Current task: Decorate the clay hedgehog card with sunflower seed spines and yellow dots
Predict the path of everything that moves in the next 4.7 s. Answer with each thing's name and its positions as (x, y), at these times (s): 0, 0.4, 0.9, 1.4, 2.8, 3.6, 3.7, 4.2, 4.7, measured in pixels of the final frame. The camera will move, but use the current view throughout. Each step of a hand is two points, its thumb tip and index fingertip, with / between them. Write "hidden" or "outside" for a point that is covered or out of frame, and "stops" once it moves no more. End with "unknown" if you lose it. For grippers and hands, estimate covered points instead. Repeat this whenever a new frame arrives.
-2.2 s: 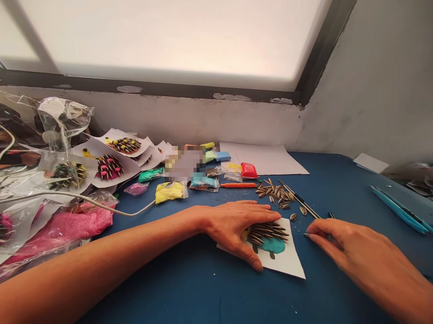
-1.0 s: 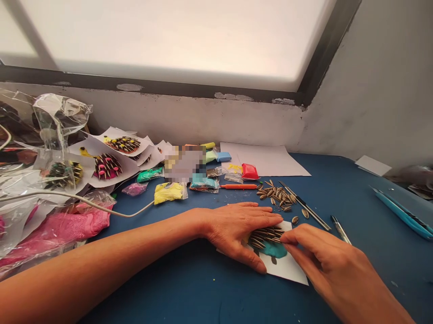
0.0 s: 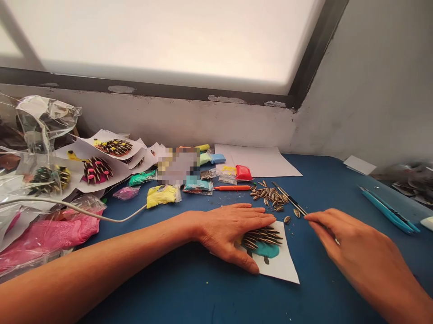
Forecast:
striped sunflower seed: (287, 220) (285, 219) (303, 222) (290, 244) (274, 243) hidden hidden hidden hidden
right hand: (312, 218)/(305, 223) (292, 220)/(284, 221) (305, 222)/(303, 227) (297, 242)/(290, 248) (281, 241)/(282, 256) (312, 219)/(302, 218) (309, 218)/(299, 215) (289, 211)/(281, 208) (286, 211)/(284, 216)

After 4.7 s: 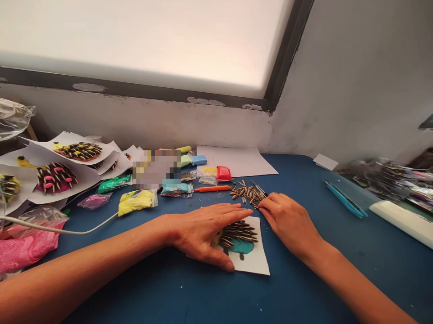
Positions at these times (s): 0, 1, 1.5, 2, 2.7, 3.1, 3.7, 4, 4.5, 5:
striped sunflower seed: hidden hidden hidden (255, 238) (240, 239) hidden hidden hidden hidden hidden
left hand: (234, 278)/(253, 212) (240, 285)/(258, 214) unknown
right hand: (262, 206)/(261, 212) (276, 213)/(270, 217) (280, 207)/(277, 210) (263, 234)/(258, 244) (251, 237)/(245, 246) (249, 239)/(247, 255) (264, 225)/(264, 238) (273, 210)/(269, 215) (260, 205)/(256, 209) (274, 210)/(274, 216)

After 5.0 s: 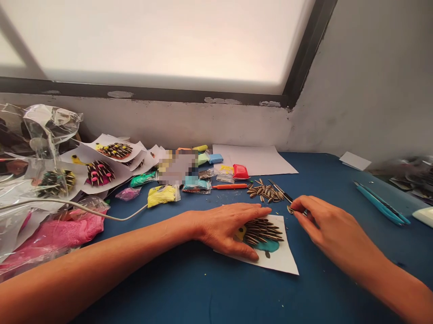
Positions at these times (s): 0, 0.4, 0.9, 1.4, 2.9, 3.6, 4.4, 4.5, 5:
striped sunflower seed: (291, 210) (282, 238) (270, 239) hidden hidden hidden hidden hidden hidden
striped sunflower seed: hidden hidden hidden hidden hidden (283, 240) (272, 242) (272, 242) hidden
left hand: (259, 265)/(272, 211) (258, 267)/(275, 217) (257, 267)/(275, 218) (258, 267)/(275, 219) (259, 266)/(270, 216) (257, 266)/(274, 217) (257, 264)/(274, 217) (257, 265)/(273, 218) (257, 266)/(276, 228)
right hand: (294, 210)/(293, 216) (289, 239)/(283, 244) (278, 239)/(274, 248) (275, 239)/(271, 249) (279, 199)/(278, 202) (288, 239)/(292, 253) (281, 241)/(279, 253) (281, 242)/(279, 254) (284, 239)/(283, 247)

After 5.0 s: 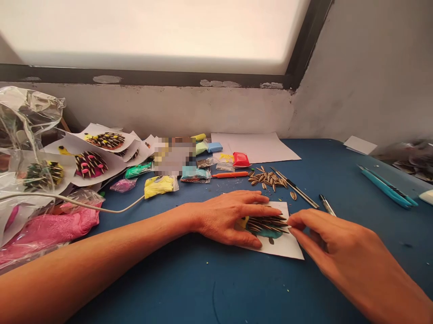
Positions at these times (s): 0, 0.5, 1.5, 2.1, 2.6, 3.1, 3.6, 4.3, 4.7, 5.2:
striped sunflower seed: hidden hidden hidden (284, 225) (270, 228) (266, 228) hidden hidden hidden hidden
left hand: (263, 253)/(282, 215) (265, 253)/(285, 214) (264, 259)/(275, 203) (266, 259)/(273, 201) unknown
right hand: (292, 225)/(290, 234) (314, 210)/(310, 218) (290, 186)/(283, 189) (293, 225)/(289, 233) (283, 232)/(275, 237) (280, 228)/(269, 235) (275, 229)/(268, 240) (296, 218)/(290, 224) (286, 191)/(280, 197) (269, 181)/(264, 188)

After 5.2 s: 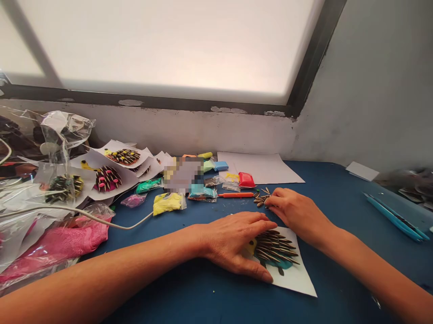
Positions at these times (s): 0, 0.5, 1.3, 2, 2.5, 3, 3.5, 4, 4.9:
striped sunflower seed: hidden hidden (296, 263) (281, 260) hidden hidden hidden hidden hidden
right hand: (273, 204)/(268, 211) (275, 204)/(274, 211) (307, 263)/(302, 270) (293, 260)/(288, 270) (291, 263)/(291, 276) (289, 261)/(289, 271) (285, 255)/(282, 269) (283, 251)/(283, 267) (284, 212)/(281, 220)

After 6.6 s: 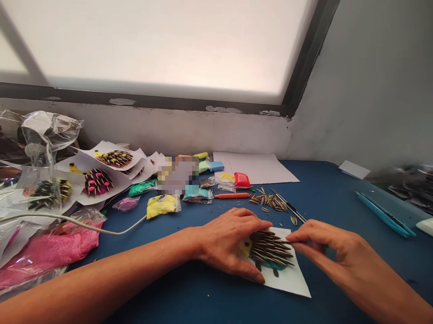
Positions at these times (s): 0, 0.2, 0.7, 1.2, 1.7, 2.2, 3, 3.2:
striped sunflower seed: (287, 242) (291, 249) (301, 255) (304, 253) (279, 268) (268, 264) hidden hidden
right hand: (292, 240)/(288, 247) (297, 247)/(292, 252) (302, 254)/(303, 264) (309, 254)/(304, 262) (290, 269)/(284, 276) (280, 261)/(274, 270) (278, 261)/(273, 272) (284, 259)/(282, 264)

